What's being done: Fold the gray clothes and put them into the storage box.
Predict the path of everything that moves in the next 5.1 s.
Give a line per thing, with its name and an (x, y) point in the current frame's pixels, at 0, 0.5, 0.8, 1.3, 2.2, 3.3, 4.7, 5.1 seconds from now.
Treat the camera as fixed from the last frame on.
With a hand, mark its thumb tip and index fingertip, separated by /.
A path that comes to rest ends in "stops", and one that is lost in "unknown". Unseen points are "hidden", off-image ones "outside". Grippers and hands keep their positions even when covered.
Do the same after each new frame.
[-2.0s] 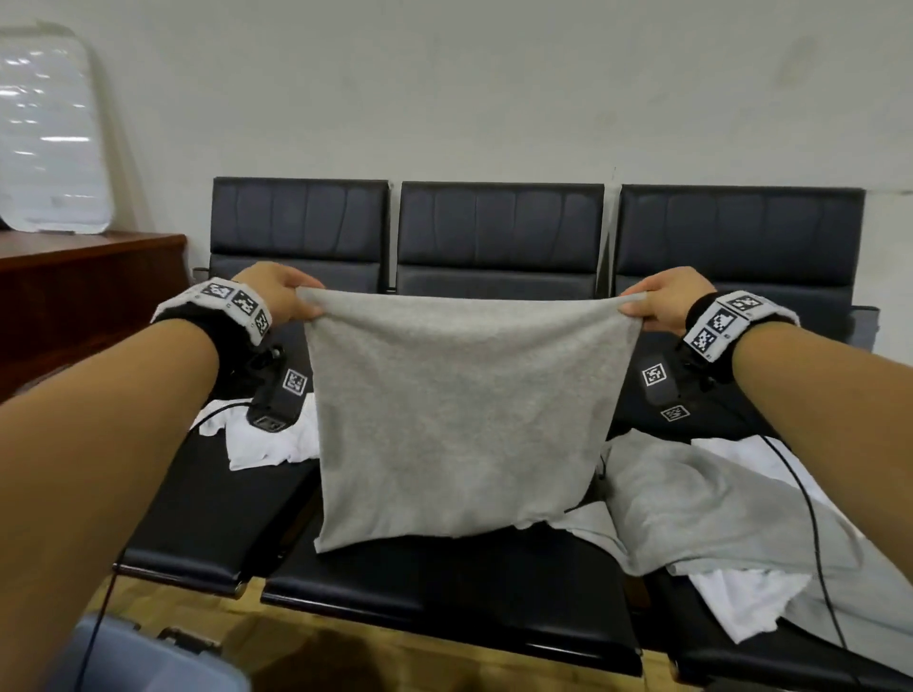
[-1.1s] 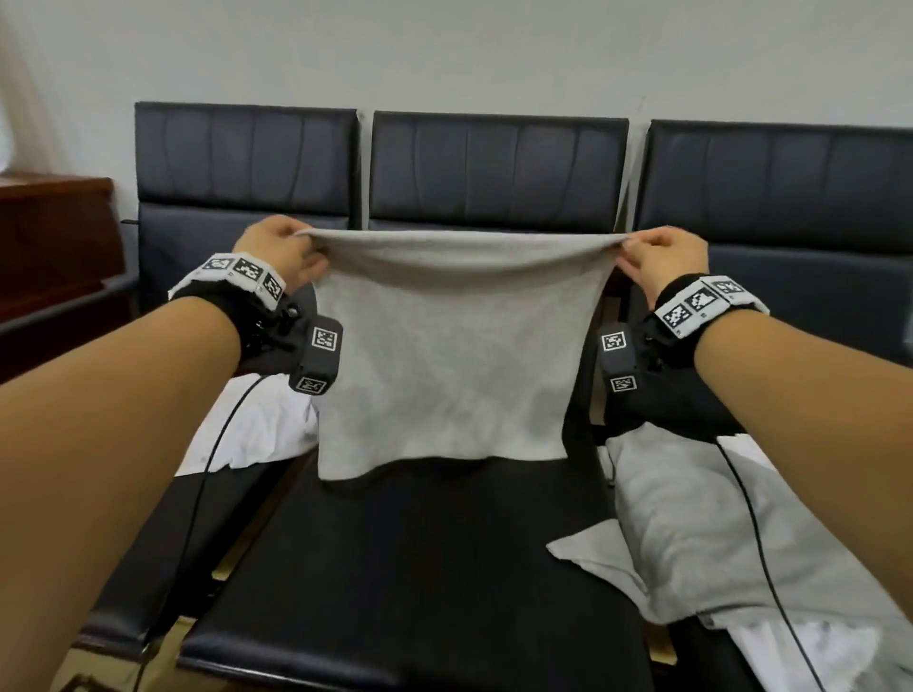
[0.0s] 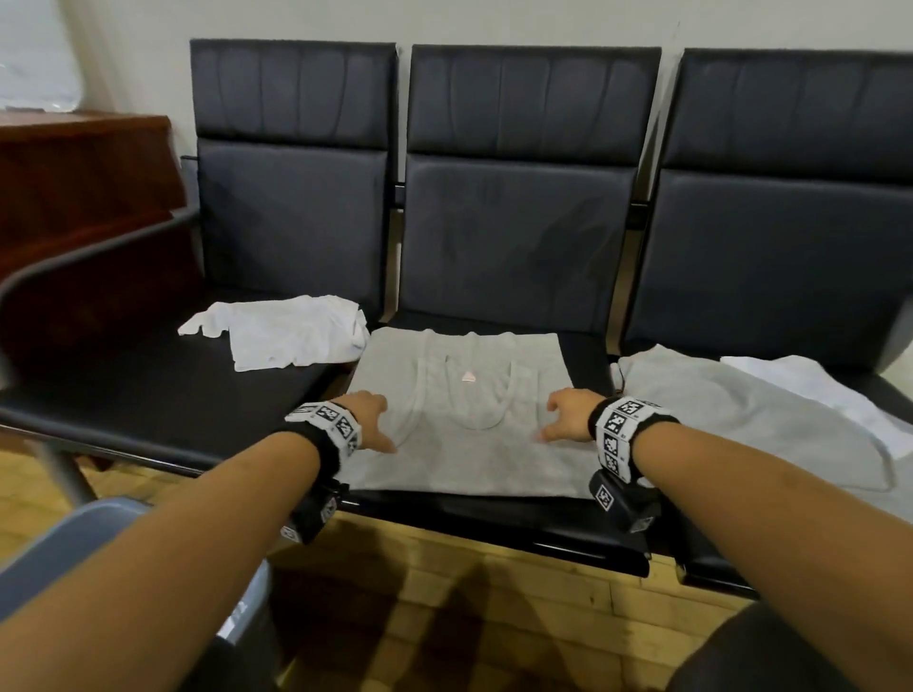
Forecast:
gray tank top: (464, 417) (473, 429) (473, 447) (471, 463) (482, 414) (460, 423) (465, 429) (455, 431)
left hand: (396, 449)/(378, 407) (400, 382)/(377, 371) (397, 336)/(385, 334) (403, 343)/(390, 332) (383, 354)/(374, 351) (363, 430)/(331, 434) (458, 390)/(460, 399) (407, 408)/(391, 420)
right hand: (534, 435)/(553, 415) (535, 394)/(559, 390) (533, 350)/(553, 343) (547, 345)/(561, 339) (605, 361)/(613, 355) (524, 431)/(533, 420) (480, 407)/(500, 424) (493, 408)/(496, 408)

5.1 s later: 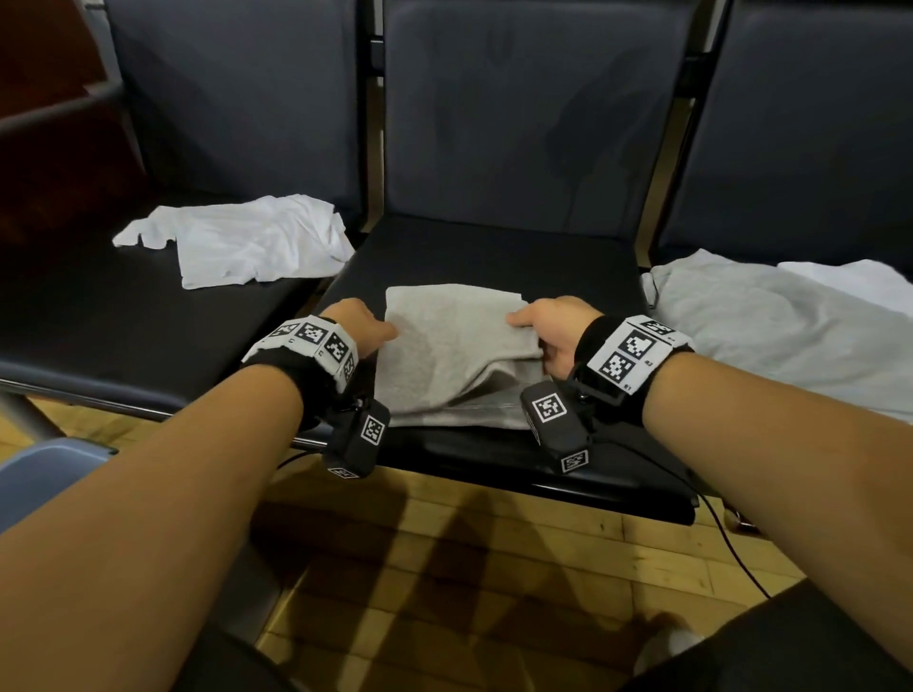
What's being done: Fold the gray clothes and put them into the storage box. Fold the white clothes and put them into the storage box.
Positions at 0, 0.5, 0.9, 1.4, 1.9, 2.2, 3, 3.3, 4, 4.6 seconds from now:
gray tank top: (456, 357) (460, 357) (456, 357) (456, 336) (249, 308) (28, 429) (85, 606) (107, 562) stops
left hand: (396, 330)/(377, 344) (411, 363)/(381, 360) (409, 304)/(389, 328) (412, 274)/(401, 303) (163, 254)/(183, 250) outside (32, 586)/(32, 597) outside (140, 301)/(141, 312) (213, 276)/(206, 272)
right hand: (505, 327)/(508, 328) (519, 382)/(539, 369) (497, 304)/(520, 318) (486, 278)/(492, 282) (309, 228)/(307, 230) (97, 326)/(107, 330) (124, 503)/(138, 492) (109, 489)/(107, 492) (249, 260)/(275, 256) (304, 270)/(306, 263)

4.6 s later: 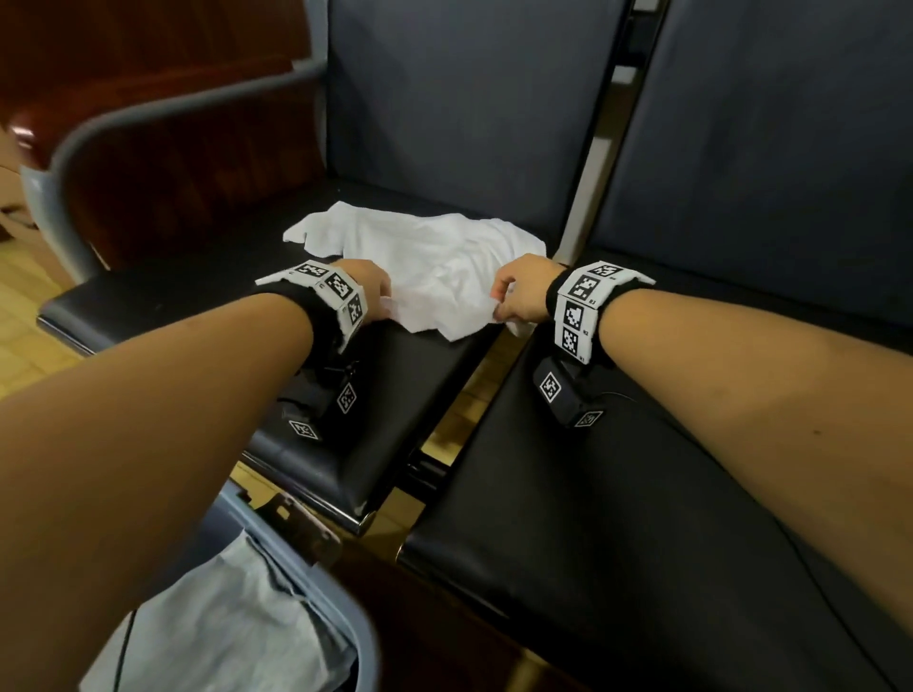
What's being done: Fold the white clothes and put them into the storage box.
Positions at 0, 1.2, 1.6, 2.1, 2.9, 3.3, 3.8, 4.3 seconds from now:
white tank top: (435, 267) outside outside outside (884, 544) outside outside outside

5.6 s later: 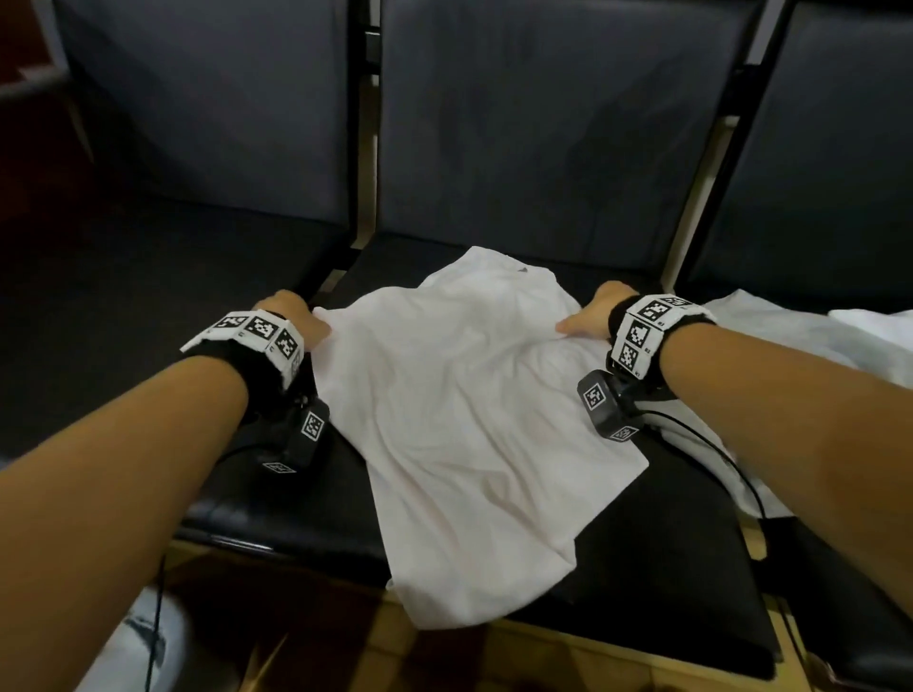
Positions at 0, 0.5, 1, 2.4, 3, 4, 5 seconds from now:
white tank top: (471, 421) (474, 418) (477, 326) (548, 314) (523, 318) (446, 388) (471, 432)
left hand: (326, 323)/(298, 326) (323, 307)/(306, 319) (252, 121)/(247, 142) outside (304, 29)/(272, 79) (194, 441)/(214, 441) (397, 512)/(358, 419)
right hand: (556, 329)/(595, 315) (582, 288)/(586, 291) (763, 131)/(762, 101) outside (764, 122)/(765, 124) (647, 477)/(661, 466) (565, 511)/(612, 480)

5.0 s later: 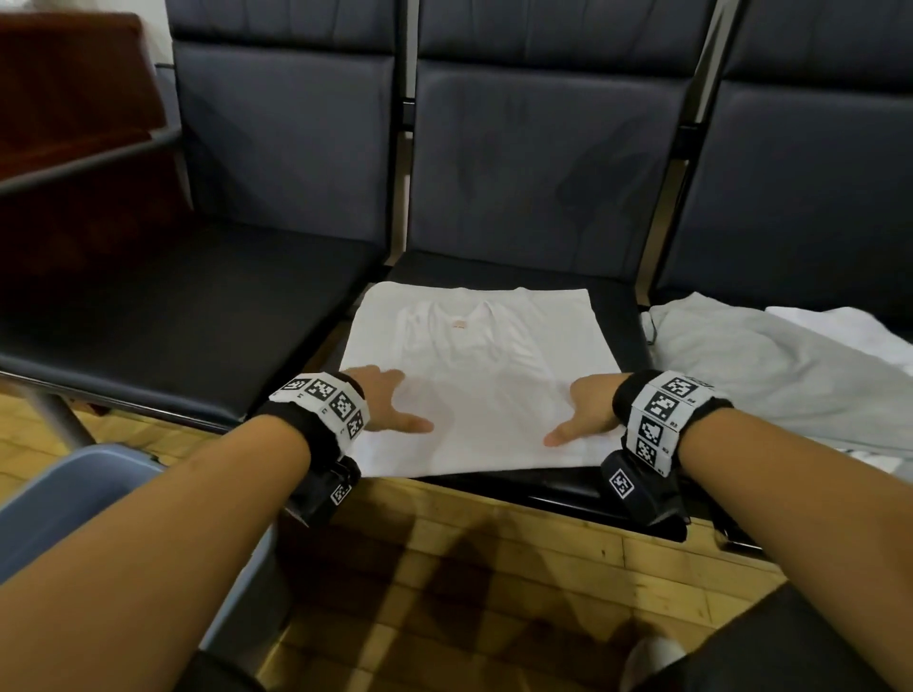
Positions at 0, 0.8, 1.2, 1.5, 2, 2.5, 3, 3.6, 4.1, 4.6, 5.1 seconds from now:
white tank top: (478, 378) (485, 388) (486, 398) (484, 409) (479, 372) (477, 338) (483, 374) (479, 378) (474, 375) (463, 379) (459, 375)
left hand: (426, 427)/(397, 373) (403, 336)/(376, 313) (394, 290)/(376, 285) (384, 295)/(380, 275) (371, 257)/(368, 256) (347, 249)/(351, 241) (356, 381)/(345, 366) (366, 396)/(367, 383) (398, 402)/(397, 395) (374, 379)/(332, 363) (361, 363)/(341, 362)
right hand: (543, 430)/(579, 415) (538, 327)/(568, 313) (562, 302)/(574, 304) (576, 285)/(571, 274) (578, 261)/(579, 269) (601, 248)/(603, 251) (630, 375)/(631, 376) (592, 392)/(576, 375) (535, 395)/(536, 400) (508, 388)/(510, 380) (481, 408)/(474, 373)

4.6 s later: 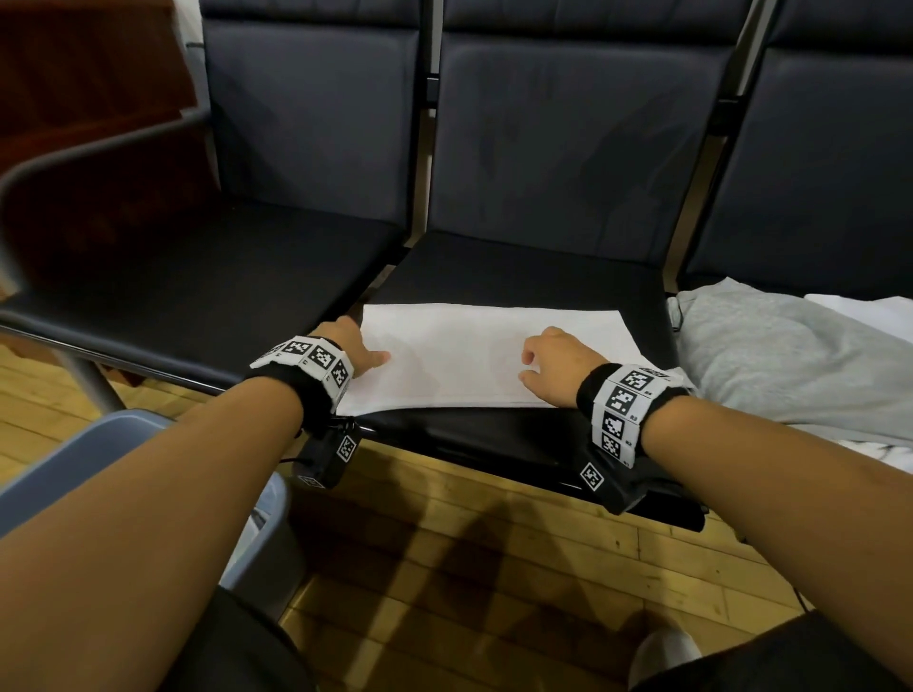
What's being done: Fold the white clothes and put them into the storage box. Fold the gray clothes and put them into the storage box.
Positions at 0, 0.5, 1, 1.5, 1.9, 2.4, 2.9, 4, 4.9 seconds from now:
white tank top: (478, 357) (470, 352) (410, 369) (485, 368) (474, 363) (464, 354) (231, 336) outside outside
left hand: (388, 354)/(348, 337) (376, 337)/(356, 337) (369, 287)/(358, 286) (465, 285)/(459, 307) (422, 316)/(397, 334) (450, 297)/(425, 312) (199, 286)/(198, 295) outside (154, 263)/(165, 278)
right hand: (523, 368)/(526, 360) (494, 387)/(490, 353) (434, 346)/(436, 352) (502, 331)/(528, 342) (537, 343)/(550, 350) (488, 327)/(506, 338) (316, 266)/(309, 275) (25, 643)/(65, 637) (266, 233)/(291, 248)

